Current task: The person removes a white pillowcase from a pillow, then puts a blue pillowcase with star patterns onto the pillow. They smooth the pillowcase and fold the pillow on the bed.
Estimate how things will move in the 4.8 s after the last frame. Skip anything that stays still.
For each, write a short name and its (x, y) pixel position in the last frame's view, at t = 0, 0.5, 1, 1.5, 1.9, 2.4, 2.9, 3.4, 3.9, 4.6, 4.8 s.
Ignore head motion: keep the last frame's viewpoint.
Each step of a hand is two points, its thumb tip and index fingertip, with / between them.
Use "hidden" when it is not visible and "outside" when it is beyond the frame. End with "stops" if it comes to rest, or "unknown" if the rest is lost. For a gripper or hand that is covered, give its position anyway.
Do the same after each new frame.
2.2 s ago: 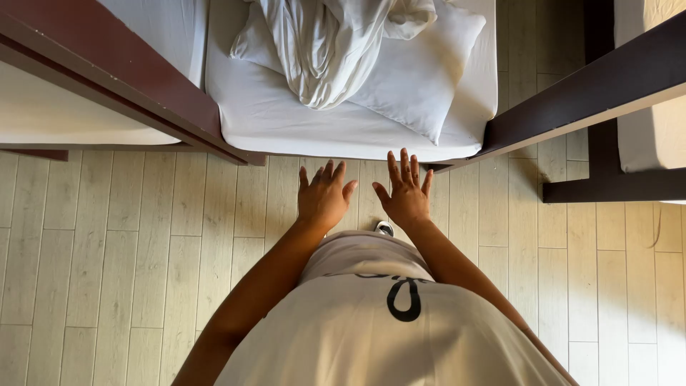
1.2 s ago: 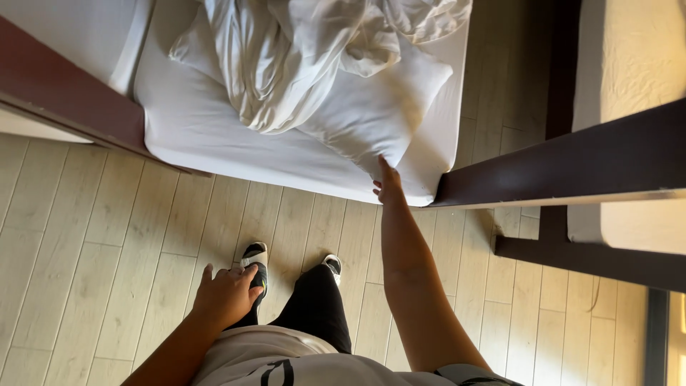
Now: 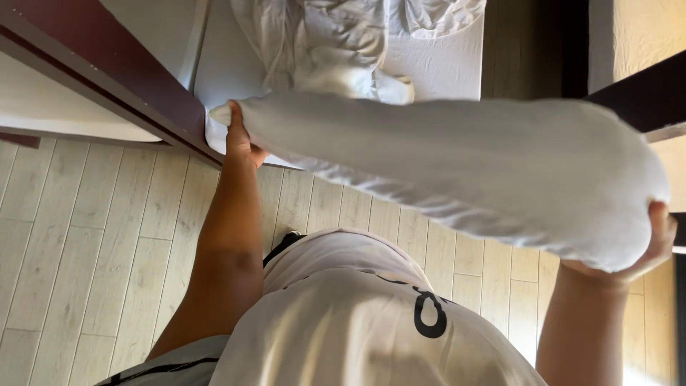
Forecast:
white zippered pillowcase: (450, 166) (276, 97) (322, 128) (329, 119) (276, 100) (287, 136) (280, 135) (278, 135) (298, 138) (323, 145) (325, 144)
left hand: (240, 105)/(247, 113) outside (412, 186)/(431, 149) (303, 128)/(278, 83) (373, 144)/(374, 120) (383, 154)/(378, 150) (368, 138)/(363, 140) (350, 136)/(348, 135) (335, 136)/(335, 137) (316, 127)/(316, 132) (310, 128)/(309, 131)
right hand: (643, 221)/(601, 186) (528, 175)/(510, 173) (427, 170)/(450, 149) (452, 147)/(447, 130) (390, 135)/(399, 111) (368, 167)/(382, 138) (382, 164)/(380, 143) (399, 155)/(396, 147) (423, 152)/(422, 144) (438, 145)/(436, 138) (444, 147)/(443, 138)

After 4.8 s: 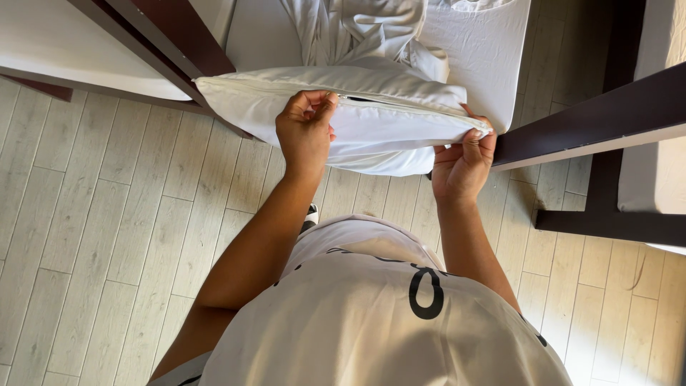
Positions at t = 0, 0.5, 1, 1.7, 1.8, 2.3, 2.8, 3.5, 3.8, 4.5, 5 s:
white zippered pillowcase: (348, 116) (369, 118) (395, 118) (404, 122) (407, 128) (409, 136) (406, 116) (397, 90) (420, 93) (420, 87) (432, 84)
navy star-patterned pillow: hidden hidden (386, 83) (402, 91) (406, 97) (424, 174) (444, 168) (418, 146) (510, 117) (451, 154) (480, 157)
left hand: (335, 97)/(333, 100) (307, 90)/(303, 92) (266, 65)/(263, 69) (259, 68)/(259, 74) (288, 82)/(273, 87) (330, 81)/(346, 80) (379, 87)/(393, 91) (367, 75)/(361, 86) (398, 65)/(388, 38) (401, 107)/(404, 122) (419, 85)/(419, 96)
right hand: (475, 129)/(475, 119) (506, 121)/(503, 113) (539, 123)/(537, 113) (548, 133)/(547, 120) (547, 131)/(545, 120) (518, 164)/(512, 159) (405, 167)/(439, 130) (433, 170)/(447, 165) (543, 131)/(593, 116) (489, 166)/(508, 166) (401, 195)/(404, 174)

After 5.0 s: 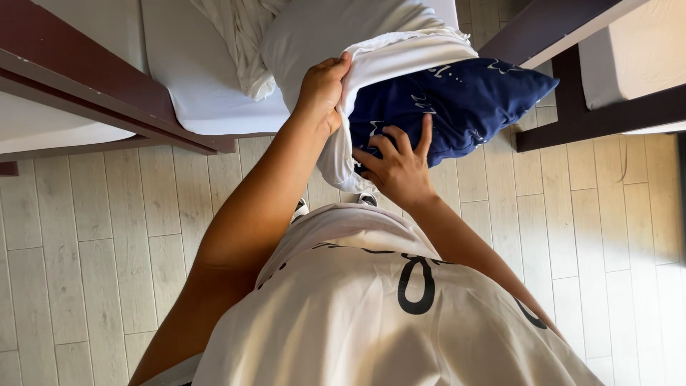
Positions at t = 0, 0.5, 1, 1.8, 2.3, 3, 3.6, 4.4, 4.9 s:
white zippered pillowcase: (359, 48) (366, 48) (356, 52) (353, 45) (359, 69) (354, 78) (363, 27) (317, 54) (311, 52)
navy star-patterned pillow: (429, 107) (437, 106) (439, 114) (411, 114) (401, 148) (371, 162) (396, 120) (370, 155) (363, 158)
left hand: (347, 53)/(351, 65) (343, 78)/(331, 67) (382, 131)/(348, 111) (298, 62)/(312, 73) (349, 98)/(334, 107) (351, 59)/(348, 68) (322, 68)/(336, 63) (304, 61)/(295, 82) (331, 88)/(326, 79)
right hand: (365, 169)/(359, 148) (387, 139)/(378, 126) (401, 125)/(391, 103) (428, 103)/(426, 98) (397, 154)/(392, 151) (449, 131)/(515, 123) (447, 77)/(464, 60) (414, 185)/(405, 178) (384, 193)/(379, 181)

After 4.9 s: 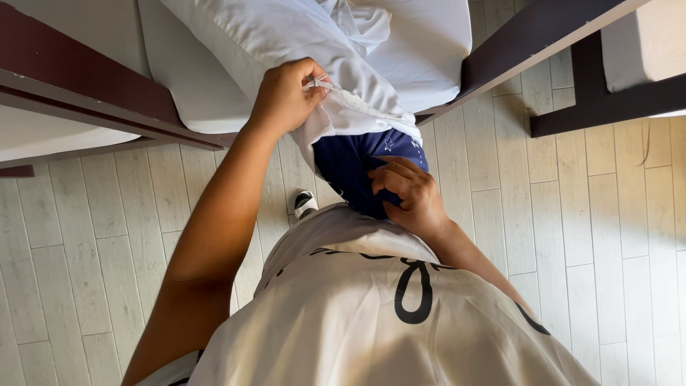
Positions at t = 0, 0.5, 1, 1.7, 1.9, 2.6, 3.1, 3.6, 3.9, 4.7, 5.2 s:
white zippered pillowcase: (305, 54) (299, 67) (296, 71) (301, 73) (293, 70) (283, 44) (299, 0) (286, 53) (295, 52) (315, 76) (318, 54)
navy star-patterned pillow: (364, 163) (373, 153) (383, 160) (343, 167) (332, 171) (312, 172) (346, 111) (363, 134) (374, 164) (348, 163) (370, 178)
left hand: (329, 90)/(323, 80) (316, 74)/(301, 84) (394, 68)/(385, 75) (337, 83)/(332, 91) (354, 77)/(344, 82) (361, 100)/(352, 43) outside (283, 83)/(289, 79) (302, 102)/(318, 97) (227, 98)/(235, 102) (368, 124)/(357, 83)
right hand: (388, 198)/(382, 188) (385, 189)/(379, 182) (369, 205)/(354, 190) (399, 129)/(397, 116) (379, 144)/(377, 122) (356, 208)/(346, 185) (392, 184)/(398, 178) (410, 192)/(396, 181) (420, 159)/(422, 153) (407, 150)/(405, 144) (385, 173)/(385, 162)

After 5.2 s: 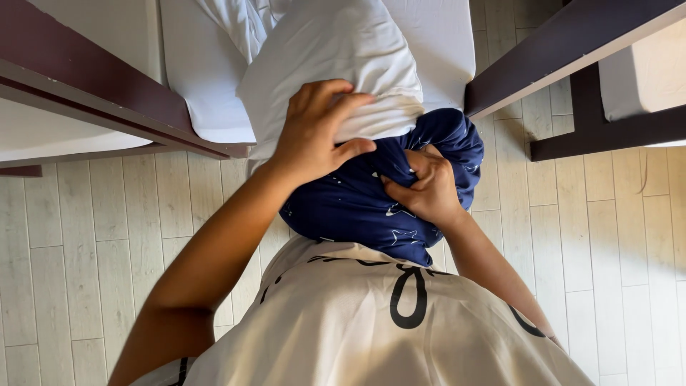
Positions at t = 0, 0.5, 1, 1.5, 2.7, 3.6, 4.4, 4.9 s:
white zippered pillowcase: (332, 70) (332, 61) (308, 47) (282, 18) (350, 104) (328, 72) (280, 51) (320, 91)
navy star-patterned pillow: (375, 188) (373, 171) (370, 170) (420, 114) (431, 195) (445, 177) (438, 130) (433, 187)
left hand: (375, 136)/(367, 98) (368, 48)/(373, 37) (403, 75)/(391, 65) (289, 3)/(316, 15) (241, 84)/(245, 111) (394, 56)/(396, 43) (297, 3)/(309, 11) (328, 116)/(351, 112)
right hand: (389, 184)/(390, 174) (387, 201)/(397, 193) (387, 208)/(409, 202) (408, 191)/(420, 179) (461, 167)/(457, 167) (424, 184)/(437, 194) (425, 188)/(441, 196) (461, 151)/(452, 134)

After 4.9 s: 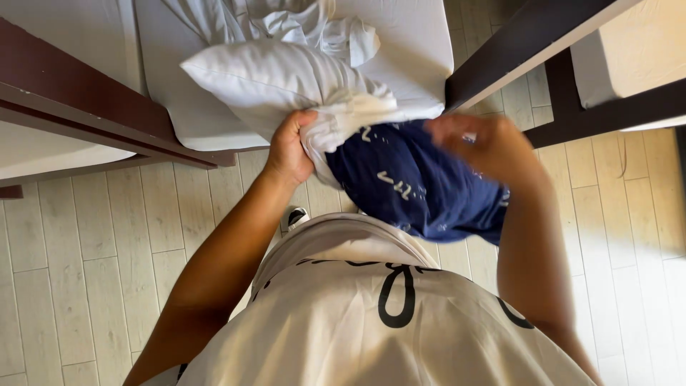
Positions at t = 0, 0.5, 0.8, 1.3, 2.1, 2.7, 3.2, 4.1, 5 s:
white zippered pillowcase: (300, 91) (328, 96) (324, 97) (333, 100) (302, 89) (326, 36) (313, 92) (335, 83) (272, 117)
navy star-patterned pillow: (418, 180) (405, 199) (409, 200) (410, 192) (455, 180) (455, 142) (418, 183) (447, 215) (428, 202)
left hand: (309, 116)/(332, 110) (340, 128)/(340, 129) (366, 140)/(355, 122) (315, 82)/(305, 86) (387, 78)/(390, 49) outside/(341, 1) (319, 97)/(351, 107) (378, 125)/(371, 103) (335, 84)/(322, 91)
right hand: (441, 143)/(432, 126) (435, 139)/(404, 157) (432, 141)/(421, 157) (425, 153)/(429, 152) (404, 171)/(423, 167) (406, 168)/(425, 171) (395, 193)/(427, 113) (385, 176)/(415, 158) (367, 192)/(388, 178)

